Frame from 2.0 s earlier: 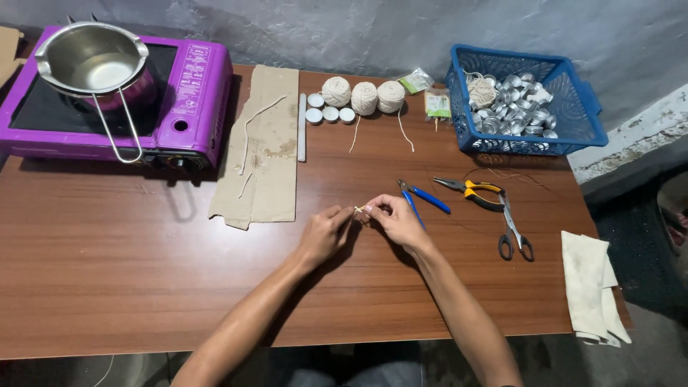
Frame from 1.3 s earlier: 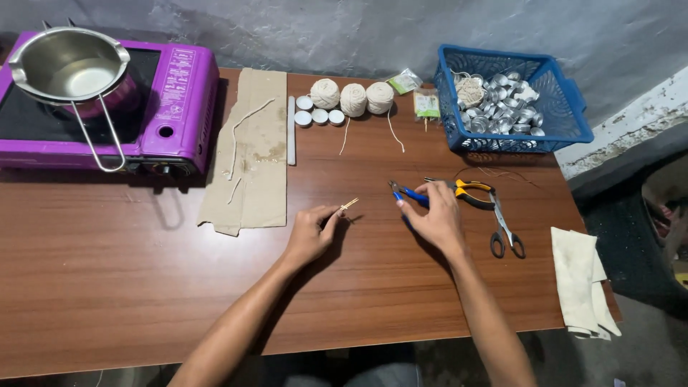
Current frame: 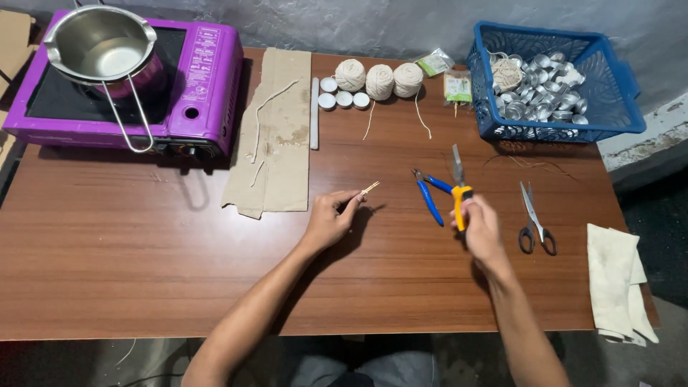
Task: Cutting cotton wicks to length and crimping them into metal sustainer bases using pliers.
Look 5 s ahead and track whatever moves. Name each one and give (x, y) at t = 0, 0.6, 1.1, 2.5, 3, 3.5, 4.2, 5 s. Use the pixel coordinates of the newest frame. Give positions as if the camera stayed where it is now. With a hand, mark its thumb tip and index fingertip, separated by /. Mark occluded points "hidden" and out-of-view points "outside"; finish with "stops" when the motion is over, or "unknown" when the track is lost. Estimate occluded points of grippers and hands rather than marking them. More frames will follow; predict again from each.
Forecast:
yellow and black needle-nose pliers: (460, 190) (389, 215) (390, 216) (389, 218) (391, 221) stops
right hand: (469, 202)/(462, 218) (398, 226)/(386, 241) (397, 227)/(385, 239) (397, 227)/(392, 241) (391, 243)/(384, 235) (395, 250)/(382, 238) (398, 247)/(385, 237) (415, 248)/(390, 231)

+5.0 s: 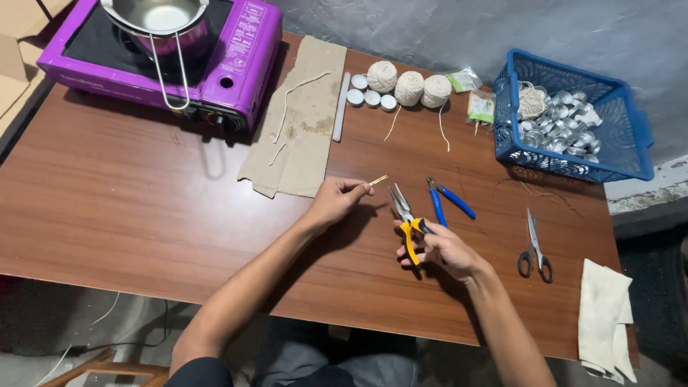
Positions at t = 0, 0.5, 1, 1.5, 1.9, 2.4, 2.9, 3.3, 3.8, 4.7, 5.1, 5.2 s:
small wooden sticks with cotton wick: (375, 182) (374, 192) (386, 206) (387, 206) (387, 208) (388, 210) (386, 209) (388, 213) (388, 213) (388, 211) (388, 211) (386, 204)
yellow and black needle-nose pliers: (410, 223) (457, 188) (435, 212) (434, 213) (431, 214) (431, 215) (429, 216) (431, 219) (431, 219) (432, 218) stops
left hand: (366, 187)/(374, 192) (367, 195)/(373, 196) (378, 210)/(383, 210) (378, 208)/(384, 208) (377, 210)/(383, 212) (376, 210)/(383, 212) (376, 211)/(383, 213) (377, 215)/(385, 216) (380, 214)/(386, 218) (378, 214)/(385, 218) (375, 212)/(384, 213) (375, 204)/(383, 206)
right hand: (425, 250)/(402, 230) (454, 215)/(457, 172) (442, 220)/(434, 195) (441, 223)/(436, 199) (439, 221)/(433, 200) (436, 219)/(431, 201) (435, 219)/(433, 203) (435, 218)/(436, 208) (438, 216)/(436, 210) (441, 217)/(440, 198) stops

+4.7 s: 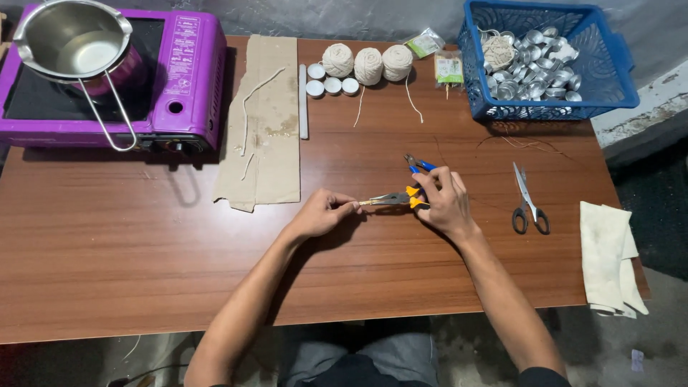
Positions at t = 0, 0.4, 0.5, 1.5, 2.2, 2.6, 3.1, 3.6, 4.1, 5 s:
small wooden sticks with cotton wick: (365, 202) (365, 202) (361, 196) (361, 185) (359, 186) (358, 186) (361, 188) (361, 191) (355, 184) (358, 197)
yellow and black needle-nose pliers: (413, 198) (411, 196) (413, 196) (395, 217) (388, 219) (386, 217) (388, 220) (387, 223) (394, 222) (415, 190)
left hand: (356, 208)/(365, 209) (352, 206)/(362, 205) (349, 198)/(359, 198) (351, 194)/(360, 190) (350, 193)/(360, 192) (350, 194)/(359, 192) (352, 196)/(361, 196) (355, 198)/(366, 198) (344, 193)/(353, 195) (348, 201)/(356, 203)
right hand: (423, 195)/(416, 177) (422, 195)/(413, 179) (420, 195)/(416, 179) (398, 238)/(386, 229) (390, 236)/(378, 234) (386, 233)/(380, 235) (387, 238)/(378, 236) (384, 242)/(381, 240) (403, 243)/(383, 234) (414, 191)/(409, 179)

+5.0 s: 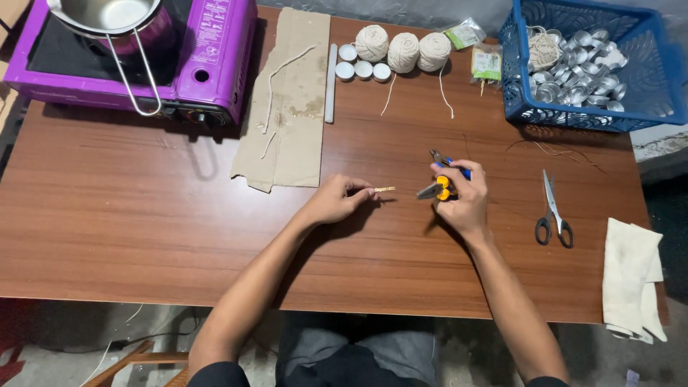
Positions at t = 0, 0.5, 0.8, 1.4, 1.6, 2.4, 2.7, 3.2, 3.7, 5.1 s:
yellow and black needle-nose pliers: (442, 188) (420, 190) (417, 189) (419, 190) (418, 191) (443, 177) (442, 184) (435, 189) (431, 190) (433, 198)
left hand: (371, 193)/(378, 195) (379, 194)/(386, 193) (380, 195)/(388, 194) (382, 195)/(389, 196) (381, 194)/(389, 195) (371, 190)/(380, 190) (372, 192)/(380, 192) (374, 198)/(381, 199) (375, 199)/(382, 199) (377, 202)/(379, 213)
right hand: (440, 189)/(437, 175) (392, 197)/(413, 191) (391, 196)/(408, 190) (395, 195)/(407, 190) (396, 194)/(405, 190) (444, 180)/(456, 180) (442, 182)/(447, 186) (432, 190)/(440, 191) (430, 189)/(438, 194) (437, 191)/(433, 187)

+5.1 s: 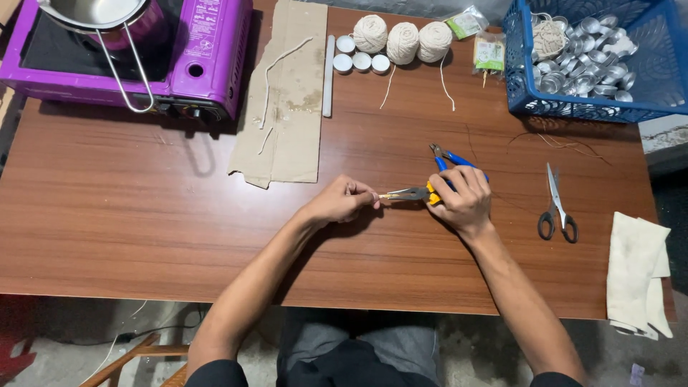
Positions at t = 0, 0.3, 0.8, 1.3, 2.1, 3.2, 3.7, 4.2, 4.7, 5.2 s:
small wooden sticks with cotton wick: (385, 196) (386, 196) (387, 193) (384, 183) (379, 179) (390, 190) (391, 191) (391, 193) stops
yellow and black needle-nose pliers: (432, 193) (432, 193) (433, 190) (437, 187) (504, 145) stops
left hand: (375, 198)/(378, 209) (376, 198)/(379, 208) (377, 194)/(381, 205) (372, 186)/(378, 194) (368, 184)/(375, 188) (380, 191)/(387, 197) (382, 193)/(388, 200) (382, 194)/(387, 204) stops
right hand: (437, 186)/(434, 182) (438, 186)/(435, 183) (440, 181)/(442, 182) (446, 179)/(452, 191) (496, 155)/(509, 153) (399, 191)/(395, 188) (401, 190)/(398, 182) (400, 193)/(397, 193) (401, 194)/(395, 189) (398, 198)/(394, 195)

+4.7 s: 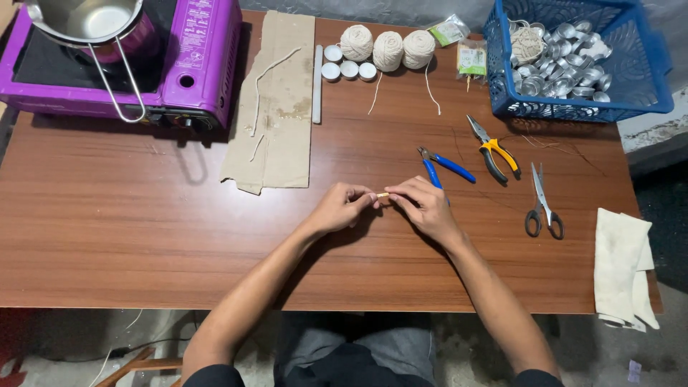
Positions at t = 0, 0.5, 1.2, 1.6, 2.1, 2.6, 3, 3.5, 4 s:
left hand: (373, 197)/(379, 205) (375, 200)/(378, 208) (369, 206)/(367, 202) (372, 202)/(369, 202) (374, 205)/(374, 206) (375, 206)/(373, 209) (371, 203)/(364, 204) stops
right hand: (391, 195)/(384, 191) (388, 199)/(384, 196) (390, 198)/(388, 196) (390, 198)/(386, 192) (386, 204)/(383, 195) (386, 207)/(383, 198) (486, 128)/(490, 118) (521, 79)/(521, 90) (541, 70)/(536, 66)

